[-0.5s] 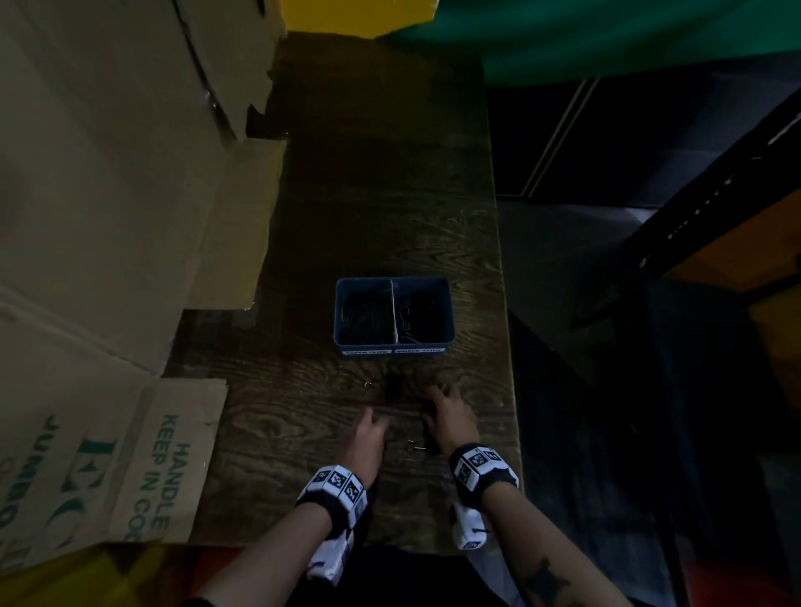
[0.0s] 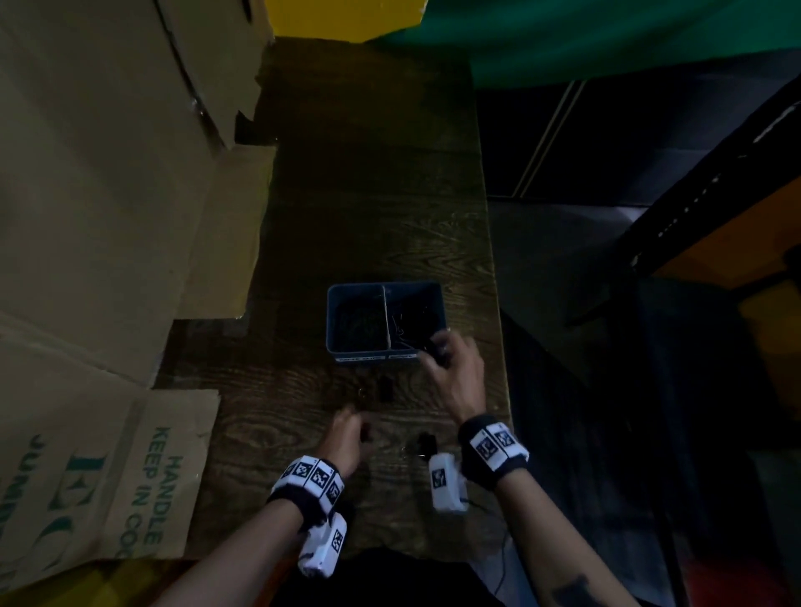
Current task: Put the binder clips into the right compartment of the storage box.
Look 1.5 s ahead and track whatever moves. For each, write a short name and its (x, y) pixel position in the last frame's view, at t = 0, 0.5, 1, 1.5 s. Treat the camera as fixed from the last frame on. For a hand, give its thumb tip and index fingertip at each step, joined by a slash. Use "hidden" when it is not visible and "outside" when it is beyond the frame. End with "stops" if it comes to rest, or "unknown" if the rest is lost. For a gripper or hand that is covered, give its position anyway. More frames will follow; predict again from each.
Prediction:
black binder clip: (365, 431) (415, 309) hidden hidden
black binder clip: (384, 389) (386, 394) (387, 399) (374, 434)
black binder clip: (424, 446) (424, 446) (426, 458) (432, 341)
left hand: (374, 444)/(378, 436) (419, 319)/(422, 301) (378, 431)/(396, 396) (386, 444)/(387, 418)
right hand: (420, 357)/(431, 343) (425, 425)/(427, 397) (423, 467)/(420, 452) (424, 353)/(436, 340)

